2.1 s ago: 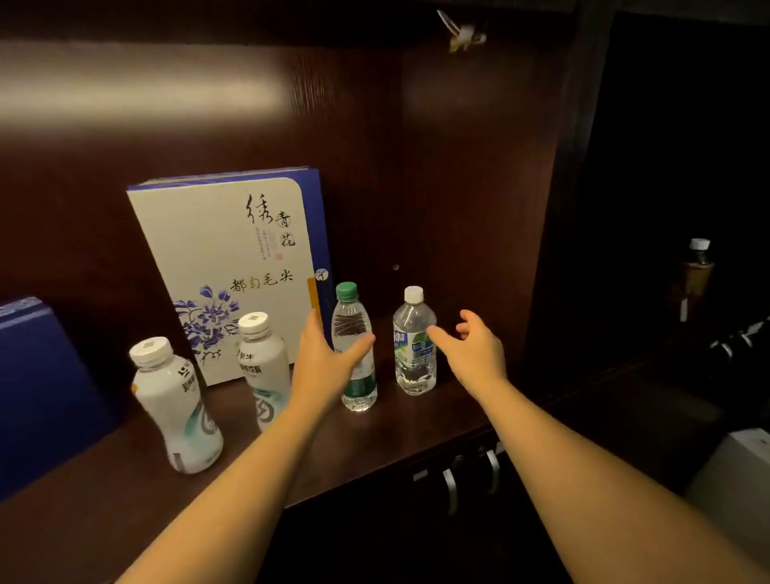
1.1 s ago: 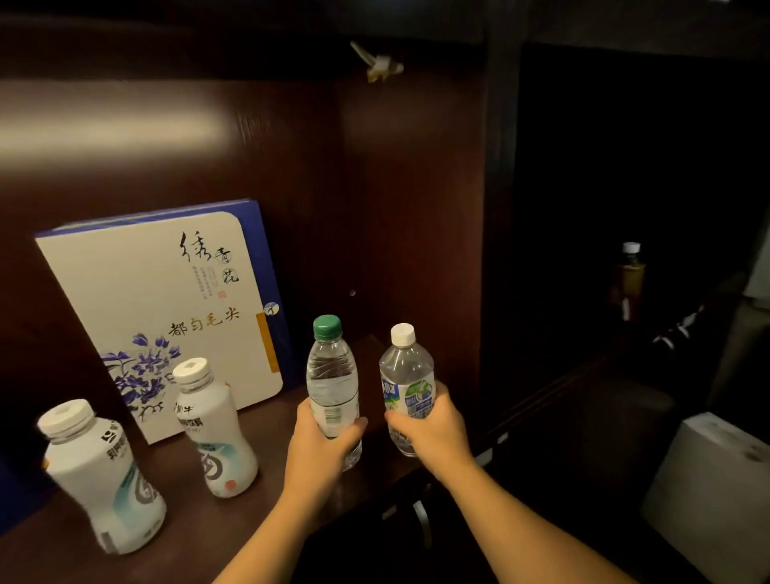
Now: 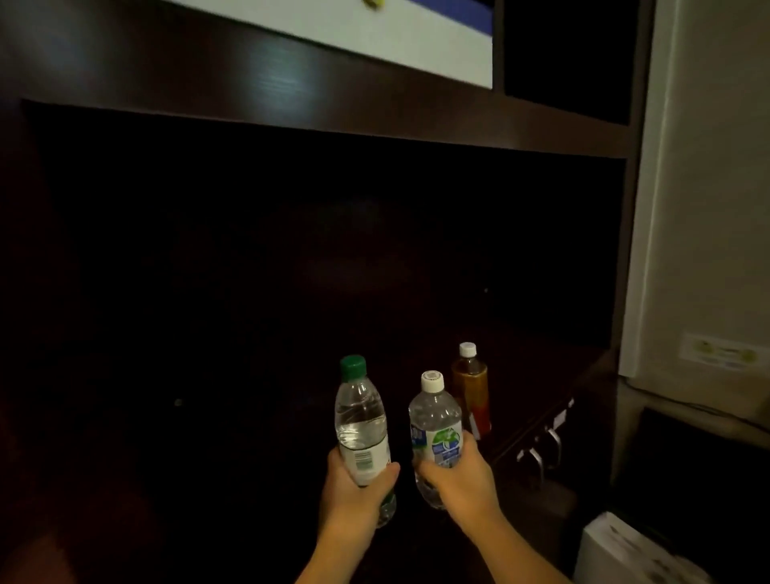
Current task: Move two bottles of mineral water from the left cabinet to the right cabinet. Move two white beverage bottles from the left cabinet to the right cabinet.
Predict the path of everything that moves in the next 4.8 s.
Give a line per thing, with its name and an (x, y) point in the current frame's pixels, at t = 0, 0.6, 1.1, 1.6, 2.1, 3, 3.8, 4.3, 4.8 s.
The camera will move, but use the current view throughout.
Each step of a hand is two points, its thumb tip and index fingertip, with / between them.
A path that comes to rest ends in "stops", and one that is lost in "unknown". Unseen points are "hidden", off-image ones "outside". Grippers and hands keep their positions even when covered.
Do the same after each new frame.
green-capped water bottle: (365, 442) (375, 428) stops
white-capped clear bottle with blue label: (436, 438) (425, 415) stops
white beverage bottle: outside outside outside outside outside outside outside (275, 520) (264, 492)
white beverage bottle: outside outside outside outside outside outside outside (355, 492) (329, 466)
left hand: (399, 469)/(362, 446) (405, 457)/(370, 435) (388, 484)/(331, 457) outside unknown
right hand: (415, 465)/(440, 437) (409, 440)/(430, 415) (405, 456)/(430, 424) outside unknown

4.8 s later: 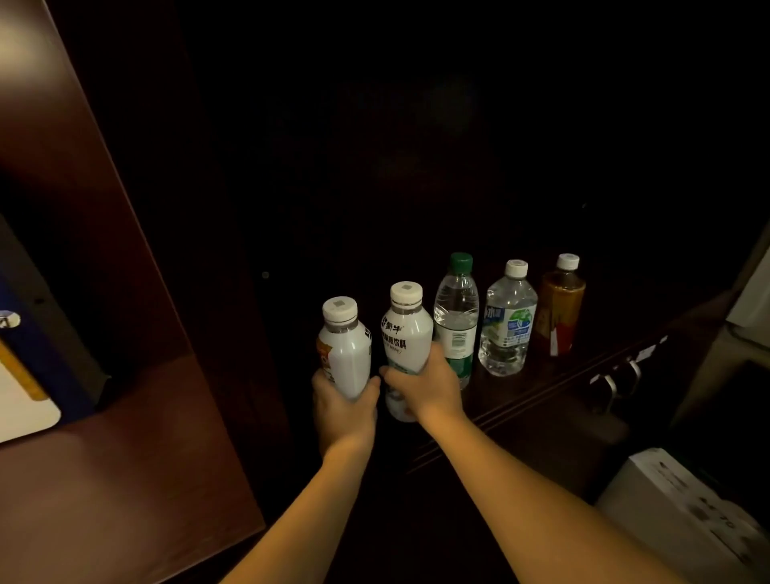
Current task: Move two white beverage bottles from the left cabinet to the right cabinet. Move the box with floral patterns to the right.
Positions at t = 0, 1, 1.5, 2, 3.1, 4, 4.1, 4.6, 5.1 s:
white beverage bottle: (345, 361) (323, 393) (323, 393) (323, 393) (323, 393) (323, 393) (323, 393) (323, 393) hidden
white beverage bottle: (407, 350) (392, 359) (392, 359) (392, 359) (392, 359) (392, 359) (392, 359) (392, 359) hidden
white box with blue floral pattern: (30, 349) (30, 349) (30, 349) outside outside outside outside outside outside
left hand: (379, 378)/(329, 368) outside outside outside outside outside outside outside unknown
right hand: (381, 370)/(408, 351) (211, 492)/(286, 445) outside (2, 390)/(56, 345) outside/(19, 466) (11, 545)/(52, 487) (9, 544)/(55, 481) outside/(47, 520) outside

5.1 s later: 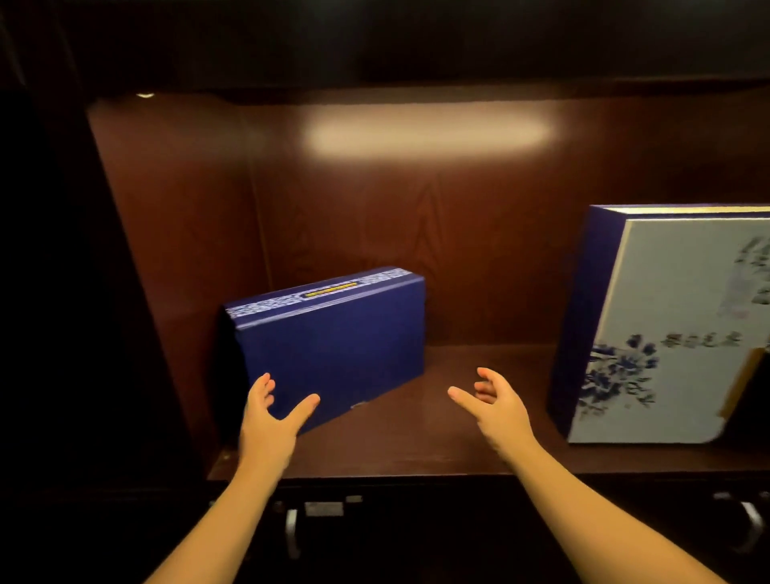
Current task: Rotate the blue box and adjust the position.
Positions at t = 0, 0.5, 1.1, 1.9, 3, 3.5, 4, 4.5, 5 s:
dark blue gift box: (330, 350) (333, 363) (329, 369) (332, 377) (384, 377) (386, 378) (385, 378) (390, 382) (367, 369)
left hand: (314, 396)/(267, 373) (251, 353)/(237, 345) (218, 374)/(218, 371) (242, 398)/(270, 413) (290, 357)/(285, 332) (312, 370)/(288, 350) (315, 399)/(290, 388) (330, 408)/(296, 394) (341, 412)/(291, 405)
right hand: (451, 387)/(476, 368) (389, 347)/(410, 329) (381, 349)/(407, 334) (327, 430)/(362, 370) (443, 415)/(470, 358) (453, 401)/(466, 365) (482, 385)/(478, 371) (505, 397)/(507, 382) (560, 405)/(575, 391)

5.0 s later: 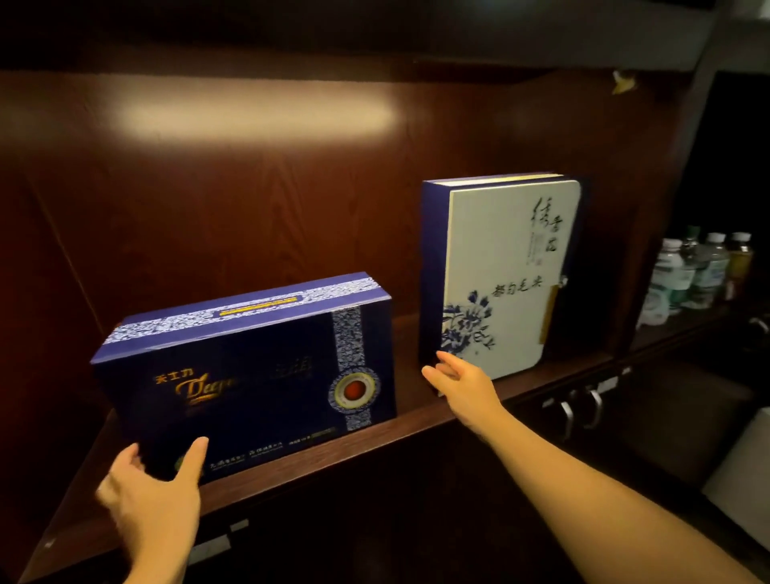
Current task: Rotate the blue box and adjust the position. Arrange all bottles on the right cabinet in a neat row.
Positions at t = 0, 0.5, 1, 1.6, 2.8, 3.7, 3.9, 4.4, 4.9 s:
white beverage bottle: hidden (640, 286) (640, 286) (640, 286) (620, 288) (617, 289) (617, 290) (635, 287) (635, 287)
left hand: (203, 437)/(134, 449) (494, 335)/(448, 322) (717, 282)/(658, 271) (711, 289)/(668, 271) (647, 304)/(604, 301) (642, 313)/(609, 301) (642, 311)/(607, 302) (726, 299)/(686, 283) (696, 295)/(656, 290)
right hand: (424, 366)/(436, 351) (592, 317)/(595, 305) (729, 281)/(726, 271) (712, 283)/(710, 276) (653, 301)/(651, 292) (647, 305)/(649, 297) (642, 307)/(647, 296) (711, 286)/(721, 287) (695, 288)/(708, 280)

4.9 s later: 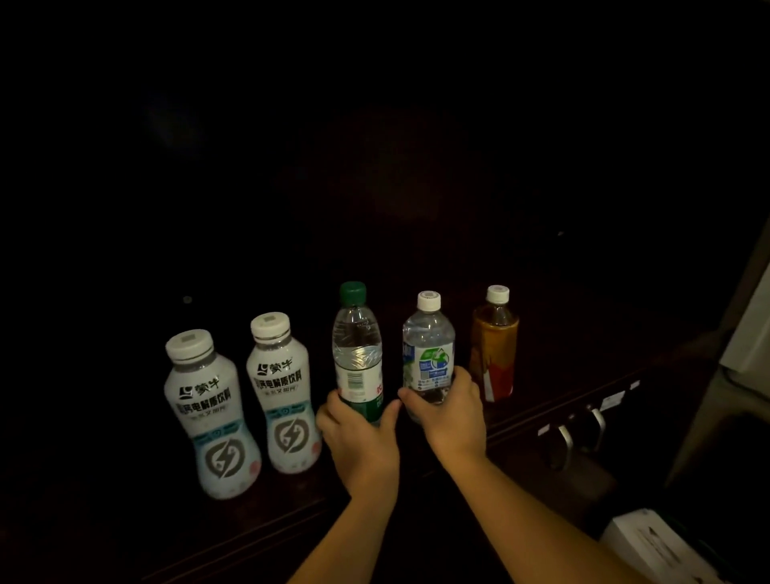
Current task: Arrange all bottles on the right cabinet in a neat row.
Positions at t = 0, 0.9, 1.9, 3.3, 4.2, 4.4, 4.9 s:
right hand: (402, 391)/(447, 368) (397, 400)/(431, 359) (402, 402)/(430, 363) (482, 372)/(501, 350) (461, 371)/(497, 351) (461, 370)/(498, 354) (464, 378)/(483, 360)

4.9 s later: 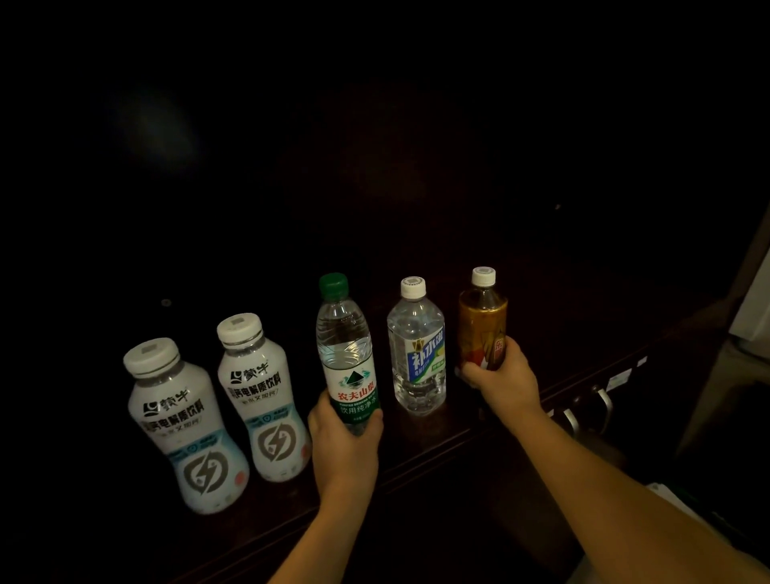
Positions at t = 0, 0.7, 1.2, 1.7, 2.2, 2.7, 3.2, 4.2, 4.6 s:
green-capped water bottle: (346, 354) (346, 358) (345, 360) (322, 373) stops
white-capped clear bottle with blue label: (417, 347) (417, 347) (417, 347) (417, 347) (417, 347) (402, 357) (375, 367) stops
amber tea bottle: (482, 326) (481, 331) (481, 331) (481, 331) (481, 331) (481, 331) (481, 331) (435, 347) (421, 353)
left hand: (379, 410)/(332, 384) (252, 518)/(170, 491) (228, 482)/(194, 460) (238, 479)/(198, 457) (245, 477)/(181, 456) (241, 479)/(203, 459) stops
right hand: (461, 368)/(481, 348) (391, 412)/(418, 376) (339, 418)/(352, 383) (315, 434)/(337, 398) (410, 392)/(446, 370) (385, 406)/(406, 372) (355, 418)/(381, 377) (419, 400)/(447, 360) (402, 411)/(433, 362)

